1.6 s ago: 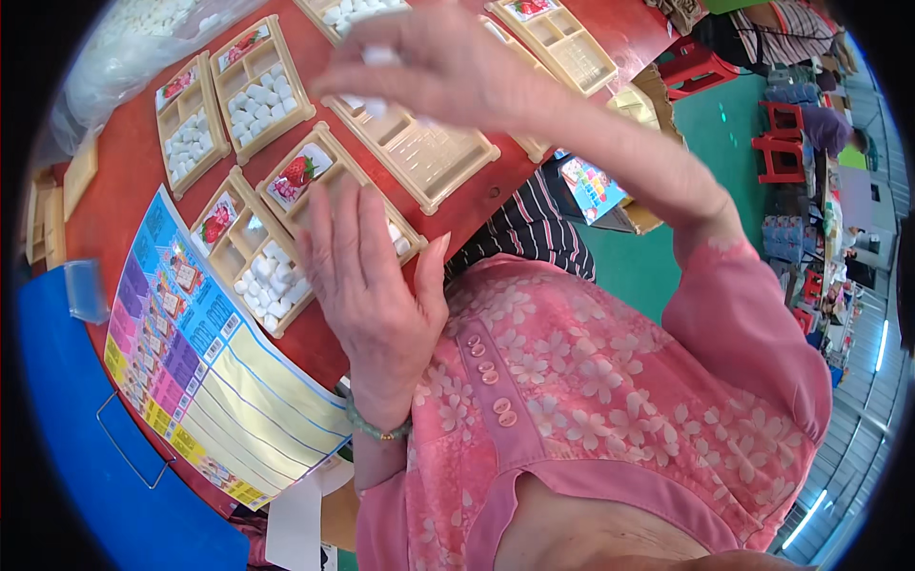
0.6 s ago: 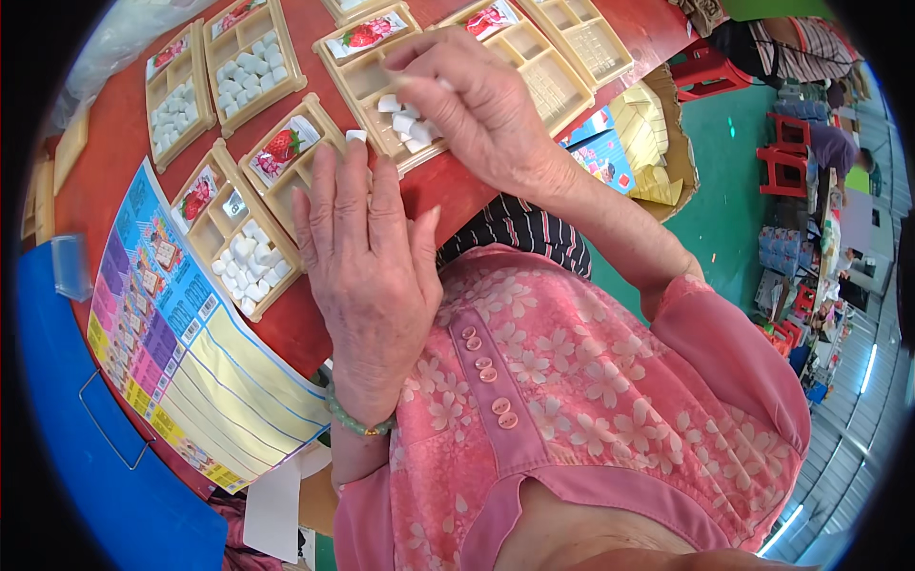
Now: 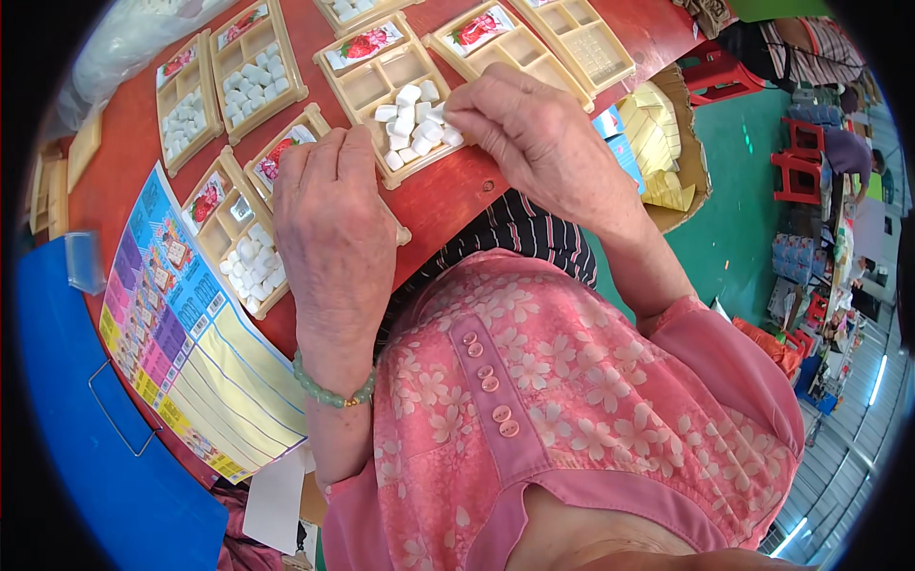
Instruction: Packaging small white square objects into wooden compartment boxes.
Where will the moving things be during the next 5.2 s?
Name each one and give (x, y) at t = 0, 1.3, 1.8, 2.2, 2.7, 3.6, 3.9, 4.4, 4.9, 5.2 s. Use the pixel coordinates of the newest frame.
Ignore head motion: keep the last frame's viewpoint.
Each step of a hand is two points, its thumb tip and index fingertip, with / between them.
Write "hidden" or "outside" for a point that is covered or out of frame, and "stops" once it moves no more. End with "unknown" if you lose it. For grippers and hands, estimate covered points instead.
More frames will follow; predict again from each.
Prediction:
handful of white cube pieces: (415, 124) (419, 124) (431, 112) (433, 112) (422, 125) (427, 129) (428, 127) (429, 130) (426, 111) (440, 127)
few white cube pieces: hidden (491, 111) (513, 87) (499, 89) (460, 77) (486, 75) (491, 111) (504, 108) (516, 106) (524, 104)
left hand: (356, 178)/(364, 131) (391, 155)/(385, 121) (477, 214)/(431, 116) (479, 213)/(430, 116) (472, 234)/(427, 136) (455, 208)/(397, 118) (459, 203)/(403, 111) (472, 208)/(410, 116) (474, 213)/(424, 124) (470, 225)/(423, 124)
right hand: (456, 122)/(453, 106) (447, 118)/(450, 103) (461, 105)/(455, 94) (457, 93)/(460, 82) (437, 95)/(426, 79) (449, 92)/(454, 90) (454, 128)/(454, 120) (459, 136)/(457, 122) (461, 152)/(440, 136) (478, 123)/(472, 106)

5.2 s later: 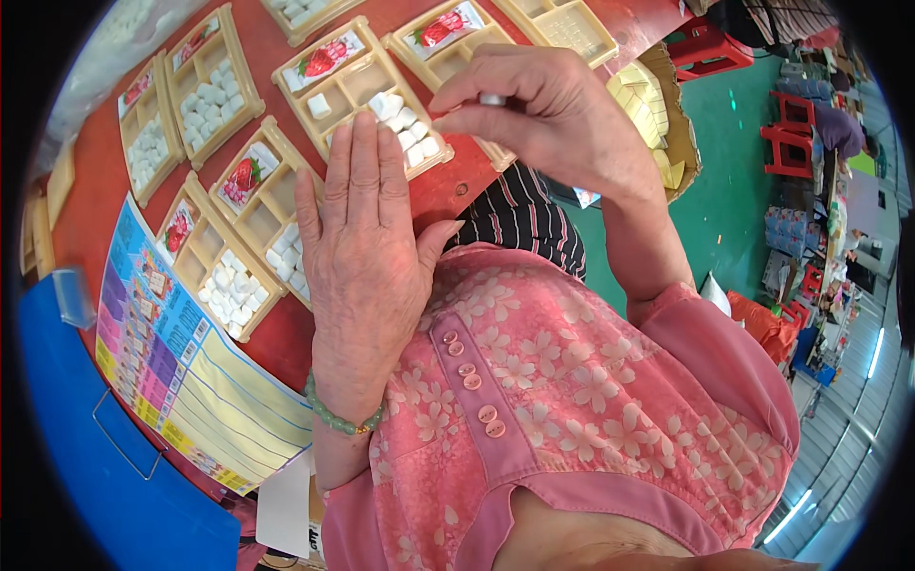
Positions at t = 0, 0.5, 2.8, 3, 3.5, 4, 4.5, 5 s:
handful of white cube pieces: (405, 128) hidden (394, 142) (397, 139) (404, 136) (380, 147) stops
few white cube pieces: (492, 98) (530, 100) (469, 66) (472, 64) (461, 85) stops
left hand: (445, 229)/(385, 129) (469, 208)/(414, 101) (436, 234)/(378, 140) (434, 234)/(376, 141) (460, 207)/(391, 113) (465, 216)/(406, 132) (438, 221)/(357, 141) (409, 238)/(351, 158)
right hand: (442, 123)/(435, 105) (499, 120)/(494, 101) (477, 75)/(487, 62) (484, 72)/(492, 60) (454, 82)/(461, 61) outside unknown

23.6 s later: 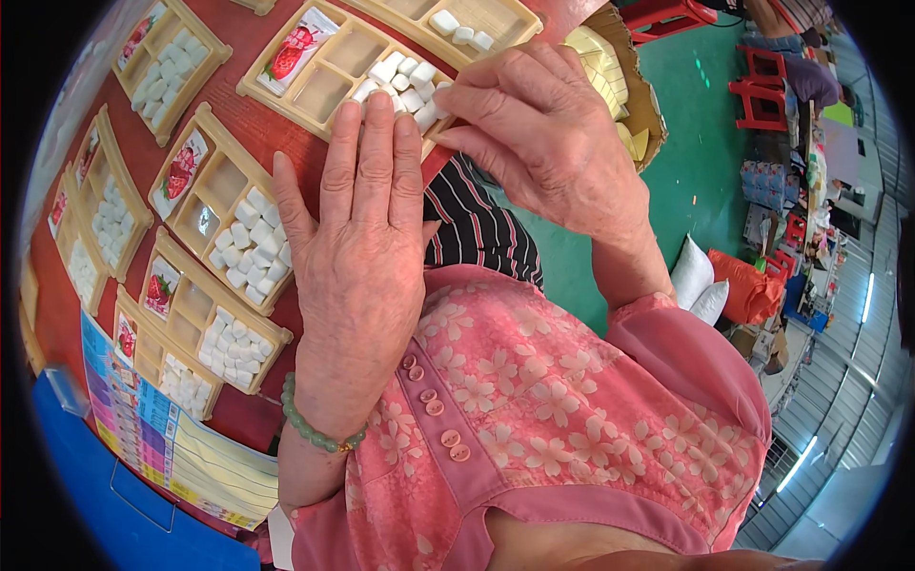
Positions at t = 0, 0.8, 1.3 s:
handful of white cube pieces: (405, 89) (405, 120) (411, 131)
right hand: (452, 149)/(447, 106) (413, 230)/(387, 75) (414, 225)/(387, 73)

